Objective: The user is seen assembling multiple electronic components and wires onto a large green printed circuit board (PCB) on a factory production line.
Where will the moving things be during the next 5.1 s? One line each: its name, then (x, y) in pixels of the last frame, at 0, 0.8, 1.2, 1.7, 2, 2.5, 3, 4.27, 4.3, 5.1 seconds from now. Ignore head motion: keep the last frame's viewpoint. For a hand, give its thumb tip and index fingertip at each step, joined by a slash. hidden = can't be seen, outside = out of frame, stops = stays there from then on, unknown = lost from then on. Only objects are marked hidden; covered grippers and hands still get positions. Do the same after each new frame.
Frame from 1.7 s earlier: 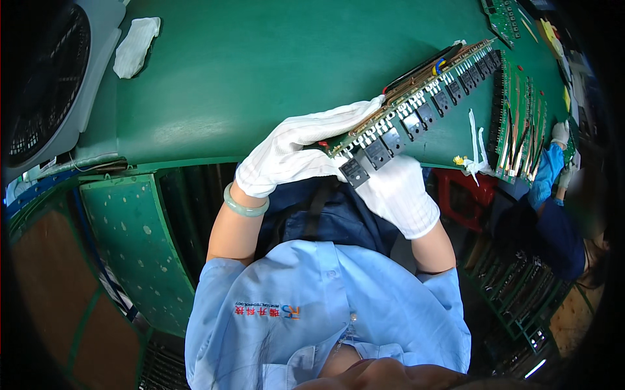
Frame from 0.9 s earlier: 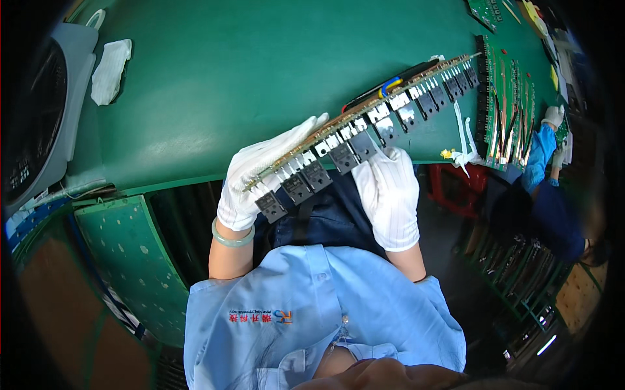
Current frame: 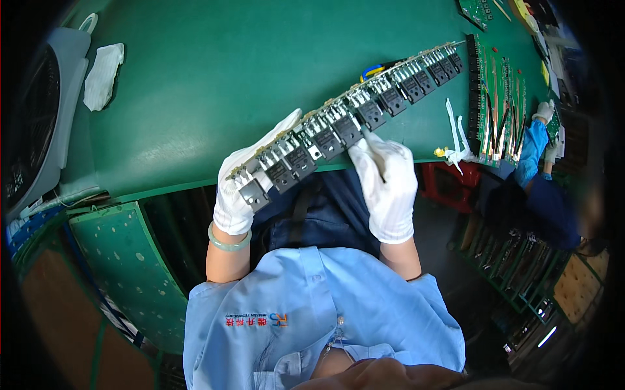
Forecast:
large green circuit board with transistors and wires: (347, 119) (335, 147) (335, 150) (338, 151) (344, 152) (329, 150) (327, 154) (328, 136) (327, 139) (372, 97)
small flat metal tool: (374, 156) (364, 175) (353, 177) (379, 168) (370, 165) (387, 161) (386, 153) (266, 236) (261, 223) (451, 193)
left hand: (269, 161)/(287, 118) (257, 187)/(267, 147) (262, 190)/(267, 148) (263, 191)/(267, 147) (270, 195)/(270, 151) (211, 206)/(214, 171) (213, 204)/(219, 162) (228, 194)/(253, 154) (227, 196)/(255, 152) (354, 238)/(365, 199)
right hand: (356, 157)/(371, 146) (352, 174)/(359, 167) (345, 175)/(353, 171) (364, 170)/(372, 163) (361, 165)/(369, 165) (381, 158)/(390, 149) (379, 152)/(390, 150) (278, 226)/(256, 204) (273, 224)/(253, 203) (410, 176)/(430, 147)

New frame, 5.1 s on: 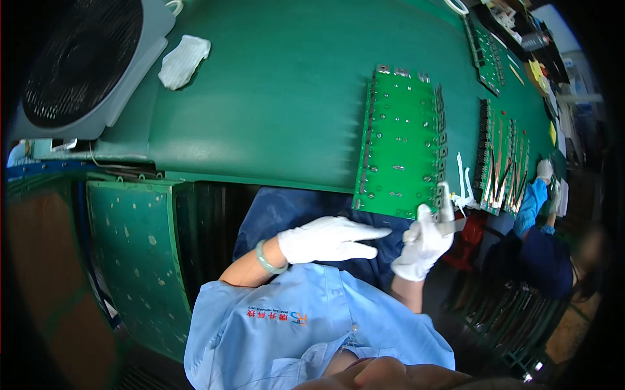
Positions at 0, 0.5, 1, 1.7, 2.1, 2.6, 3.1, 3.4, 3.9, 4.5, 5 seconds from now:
large green circuit board with transistors and wires: (400, 144) (380, 157) (376, 138) (373, 141) (373, 143) (373, 145) (363, 152) (362, 157) (363, 153) (356, 181) (357, 181)
small flat metal tool: (453, 225) (489, 170) (333, 230) (332, 213) (349, 223) (366, 224) (362, 216) (381, 213) (400, 209) hidden hidden
left hand: (372, 252)/(385, 223) (296, 152)/(299, 112) (311, 148)/(318, 124) (309, 146)/(314, 133) (303, 151)/(309, 133) (284, 146)/(293, 138) (268, 149)/(279, 135) (269, 149)/(284, 139) (262, 150)/(279, 136) (254, 156)/(271, 138) (255, 158)/(269, 140)
right hand: (422, 208)/(440, 189) (466, 152)/(463, 125) (335, 217)/(331, 183) (342, 208)/(330, 171) (353, 210)/(344, 170) (370, 207)/(360, 173) (373, 209)/(369, 174) (391, 202)/(388, 172) (406, 194)/(406, 171) (411, 218)/(428, 204) (399, 219)/(407, 211)

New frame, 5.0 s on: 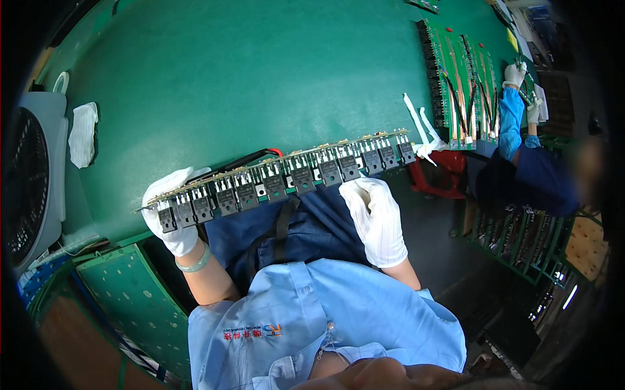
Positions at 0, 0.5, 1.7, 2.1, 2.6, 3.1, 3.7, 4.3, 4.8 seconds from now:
large green circuit board with transistors and wires: (285, 175) (285, 175) (286, 175) (283, 173) (260, 131) (250, 130) stops
small flat metal tool: hidden (369, 182) (373, 185) (373, 184) (376, 152) hidden hidden hidden hidden
left hand: (167, 207)/(177, 177) (165, 207)/(180, 177) (168, 206)/(180, 175) (165, 206)/(177, 176) (181, 146)/(180, 139) (177, 141)/(181, 136) (177, 150)/(179, 136) stops
right hand: (354, 195)/(360, 183) (358, 193)/(365, 182) (365, 188)/(372, 179) (366, 185)/(372, 176) (370, 156)/(385, 128) (310, 158)/(279, 139) (294, 163)/(270, 150) (300, 158)/(276, 144) (300, 159)/(277, 147)

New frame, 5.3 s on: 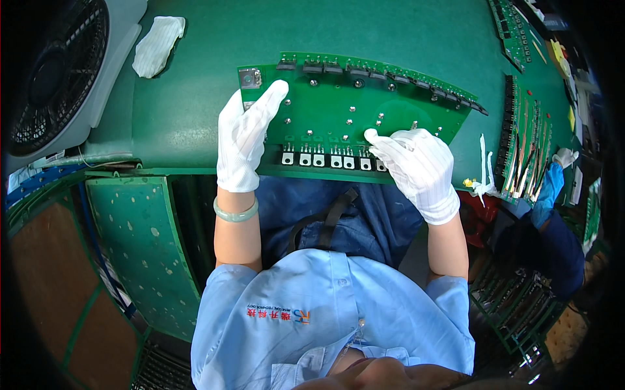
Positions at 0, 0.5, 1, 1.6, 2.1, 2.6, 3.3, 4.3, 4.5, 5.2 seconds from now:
left hand: (274, 95)/(277, 86) (284, 93)/(282, 89) (277, 105)/(286, 86) (279, 118)/(288, 86) (276, 111)/(289, 87) (280, 105)/(285, 87) (287, 104)/(289, 87) (287, 103)/(288, 90) (286, 106)/(290, 89) (281, 115)/(288, 87)
right hand: (388, 156)/(377, 135) (367, 156)/(354, 132) (368, 158)/(352, 136) (375, 158)/(360, 134) (369, 161)/(356, 135) (372, 156)/(362, 138) (355, 190)/(363, 165) (374, 157)/(362, 142) stops

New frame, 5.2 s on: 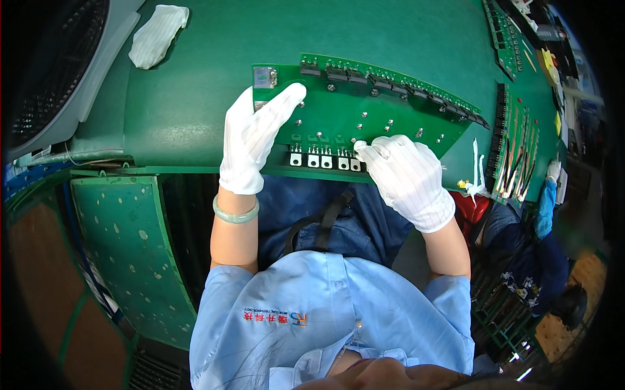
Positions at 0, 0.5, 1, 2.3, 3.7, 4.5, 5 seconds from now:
left hand: (286, 113)/(295, 85) (280, 115)/(297, 85) (283, 90)/(278, 88) (282, 86)/(275, 87) (297, 96)/(293, 93) (263, 104)/(269, 85) (259, 103)/(275, 81)
right hand: (376, 164)/(366, 146) (376, 160)/(367, 143) (420, 182)/(426, 175) (470, 200)/(480, 189) (354, 158)/(341, 140) (425, 206)/(440, 206) (430, 170)/(423, 152)

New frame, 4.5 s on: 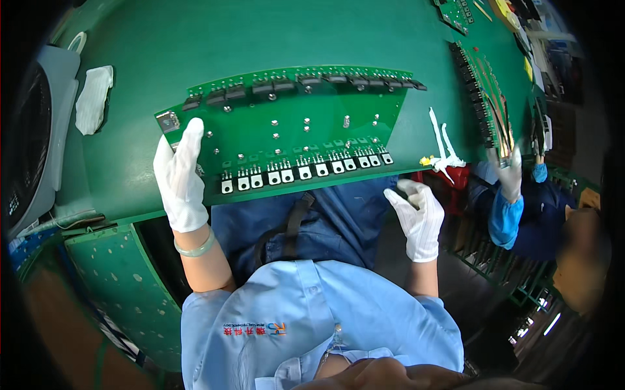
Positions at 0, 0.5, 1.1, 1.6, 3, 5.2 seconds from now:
large green circuit board with transistors and wires: (295, 127) (288, 124) (285, 124) (286, 124) (291, 124) (304, 110)
left hand: (192, 139)/(194, 118) (190, 139)/(195, 115) (182, 146)/(187, 116) (185, 148)/(188, 118) (192, 129)/(190, 117) (222, 115)/(222, 112)
right hand: (391, 193)/(407, 189) (381, 156)/(367, 140) (365, 152)/(351, 138) (372, 147)/(361, 132) (375, 147)/(371, 136) (410, 106)/(402, 94)

